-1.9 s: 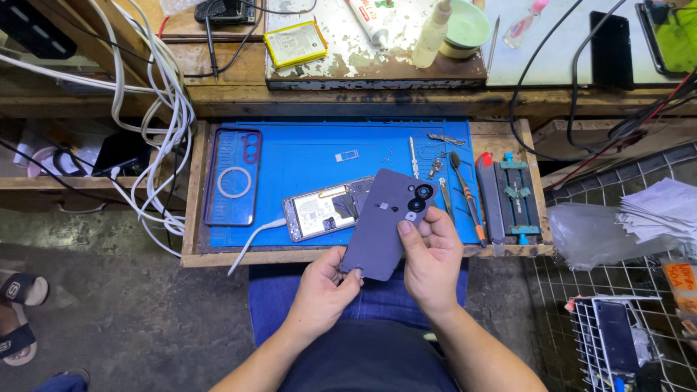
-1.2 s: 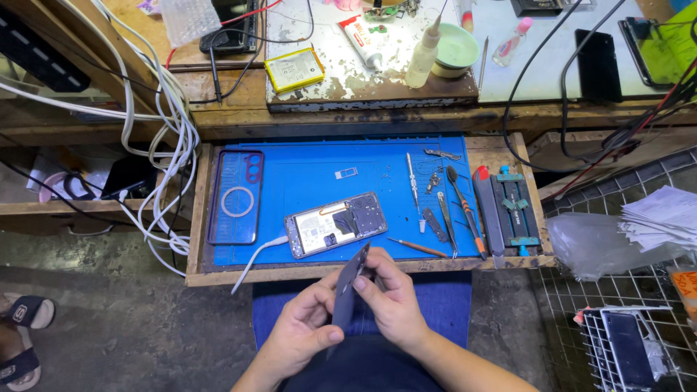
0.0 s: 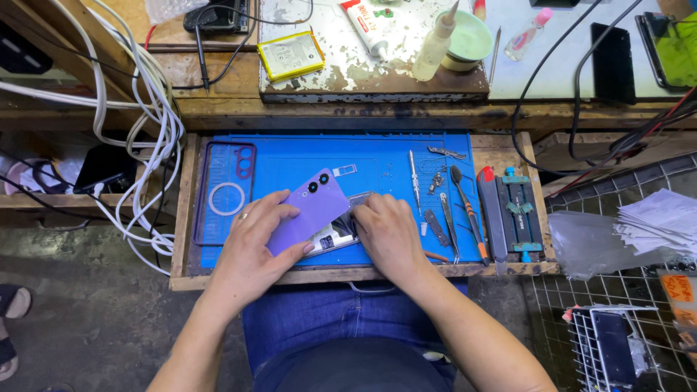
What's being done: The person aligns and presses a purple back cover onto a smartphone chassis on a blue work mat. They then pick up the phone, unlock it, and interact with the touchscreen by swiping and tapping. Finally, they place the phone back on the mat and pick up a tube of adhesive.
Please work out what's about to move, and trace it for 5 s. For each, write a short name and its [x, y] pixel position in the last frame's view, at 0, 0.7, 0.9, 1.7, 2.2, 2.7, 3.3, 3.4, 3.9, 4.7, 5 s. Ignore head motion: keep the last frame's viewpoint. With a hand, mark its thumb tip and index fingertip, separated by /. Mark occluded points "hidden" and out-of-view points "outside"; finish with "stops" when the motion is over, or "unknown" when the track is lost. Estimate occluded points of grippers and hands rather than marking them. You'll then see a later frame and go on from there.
purple phone back cover: [306, 215] [335, 218] [338, 222] [339, 223] [324, 228] [320, 228] [320, 227] [320, 226] [320, 227] [322, 221] [322, 221]
smartphone: [335, 234] [347, 234] [337, 225] [338, 225] [322, 229] [317, 230] [317, 229] [316, 229] [316, 230] [322, 241] [322, 241]
left hand: [307, 247]/[293, 213] [333, 252]/[327, 212] [342, 254]/[337, 216] [337, 254]/[332, 218] [303, 262]/[296, 226] [308, 262]/[293, 223] [299, 261]/[299, 228] [306, 268]/[303, 242] [310, 264]/[305, 249] [304, 252]/[304, 238] [300, 253]/[301, 240]
right hand: [359, 223]/[357, 217] [395, 227]/[394, 209] [388, 231]/[384, 212] [378, 229]/[375, 200] [372, 241]/[362, 201] [364, 240]/[353, 200] [365, 240]/[354, 201] [364, 239]/[353, 200] [367, 247]/[355, 202] [373, 227]/[365, 211] [373, 226]/[365, 211]

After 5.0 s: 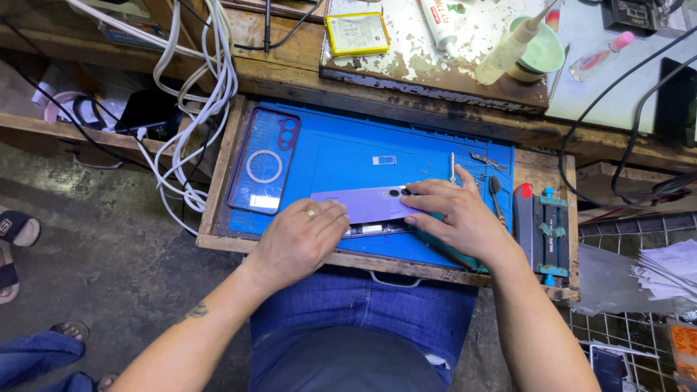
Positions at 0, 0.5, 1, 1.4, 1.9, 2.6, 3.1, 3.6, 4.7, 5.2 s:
purple phone back cover: [362, 206] [363, 205] [360, 211] [368, 210] [367, 209] [360, 210] [360, 212] [336, 215] [339, 213] [347, 213]
smartphone: [367, 228] [367, 228] [360, 215] [369, 211] [367, 207] [359, 210] [358, 212] [333, 216] [335, 216] [342, 214]
left hand: [337, 234]/[342, 221] [192, 229]/[199, 240] [336, 245]/[330, 214] [359, 238]/[359, 200] [365, 235]/[357, 205] [325, 240]/[320, 202] [322, 242]/[322, 207] stops
right hand: [410, 221]/[403, 204] [410, 223]/[403, 203] [408, 234]/[402, 206] [409, 232]/[401, 202] [385, 234]/[381, 191] [400, 233]/[399, 189] [392, 236]/[390, 202] [345, 243]/[339, 188] [350, 245]/[343, 234] [353, 238]/[353, 233]

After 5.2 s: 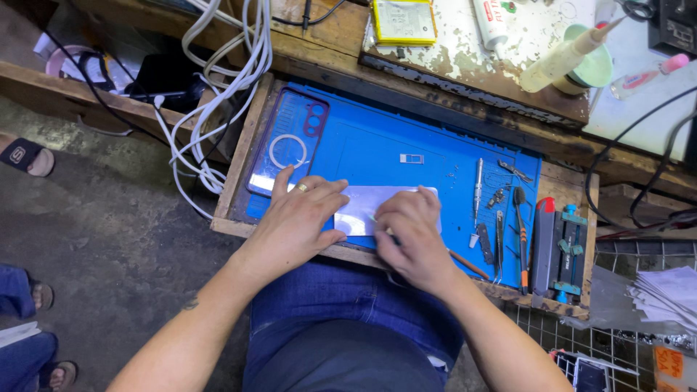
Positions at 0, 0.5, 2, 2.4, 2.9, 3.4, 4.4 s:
purple phone back cover: [372, 209] [375, 205] [407, 213] [411, 215] [412, 213] [415, 208] hidden
smartphone: [372, 211] [374, 209] [406, 215] [410, 217] [411, 215] [414, 210] [383, 204]
white charging cable: [287, 221] [287, 221] [287, 221] [287, 221] [287, 221] [304, 242] [337, 284]
left hand: [342, 238]/[344, 202] [340, 238]/[344, 201] [390, 240]/[397, 204] [393, 240]/[404, 205] [392, 243]/[407, 203] [393, 244]/[403, 199] [348, 184]/[400, 192]
right hand: [377, 236]/[378, 230] [361, 245]/[360, 234] [455, 232]/[464, 204] [463, 233]/[468, 215] [447, 225]/[453, 188] [452, 214]/[453, 184] [370, 273]/[392, 228]

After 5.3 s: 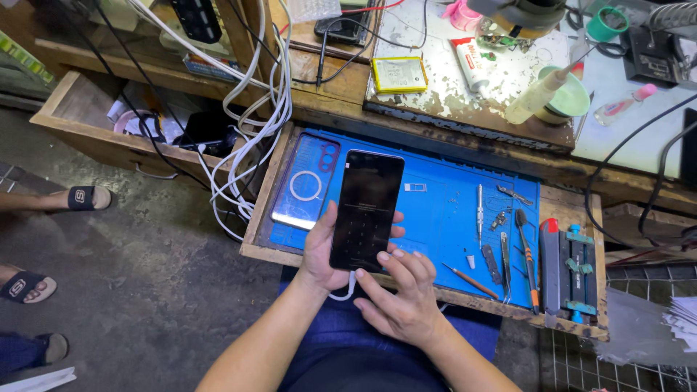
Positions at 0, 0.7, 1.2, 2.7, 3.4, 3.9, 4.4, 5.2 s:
right hand: [357, 301]/[358, 276] [373, 291]/[369, 275] [363, 293]/[368, 266] [375, 290]/[402, 254] [378, 290]/[399, 257] [396, 270]/[410, 246] [348, 297]/[358, 262] [355, 298]/[372, 260]

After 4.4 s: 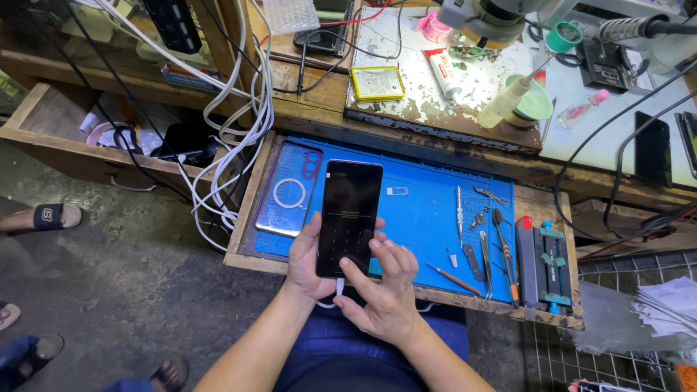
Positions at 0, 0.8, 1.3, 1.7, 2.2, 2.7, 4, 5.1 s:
smartphone: [348, 220] [355, 223] [364, 226] [361, 225] [354, 221] stops
left hand: [313, 212]/[365, 206] [319, 215]/[368, 205] [329, 221]/[365, 204] [327, 219]/[372, 206] [317, 211]/[372, 209] [318, 211]/[370, 207] [317, 214]/[369, 204] [313, 213]/[367, 205]
right hand: [335, 299]/[344, 263] [342, 299]/[357, 260] [335, 291]/[351, 244] [348, 286]/[368, 250] [357, 290]/[375, 262] [350, 293]/[360, 265] [436, 284]/[445, 264] [432, 328]/[450, 320]

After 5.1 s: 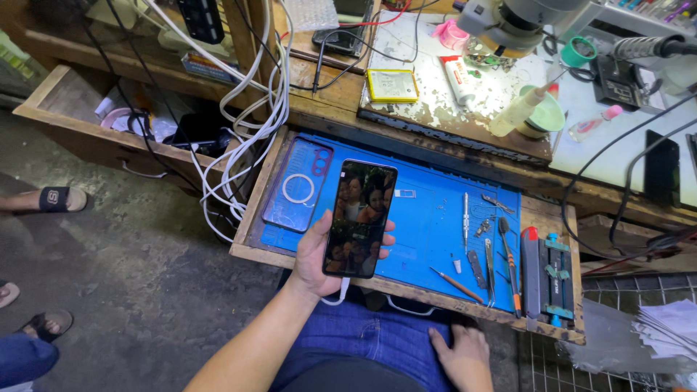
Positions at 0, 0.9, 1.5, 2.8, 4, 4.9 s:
right hand: [432, 333]/[449, 326] [430, 343]/[434, 321] [395, 344]/[396, 315] [346, 272]/[362, 226] [366, 293]/[376, 266] [342, 254]/[363, 210]

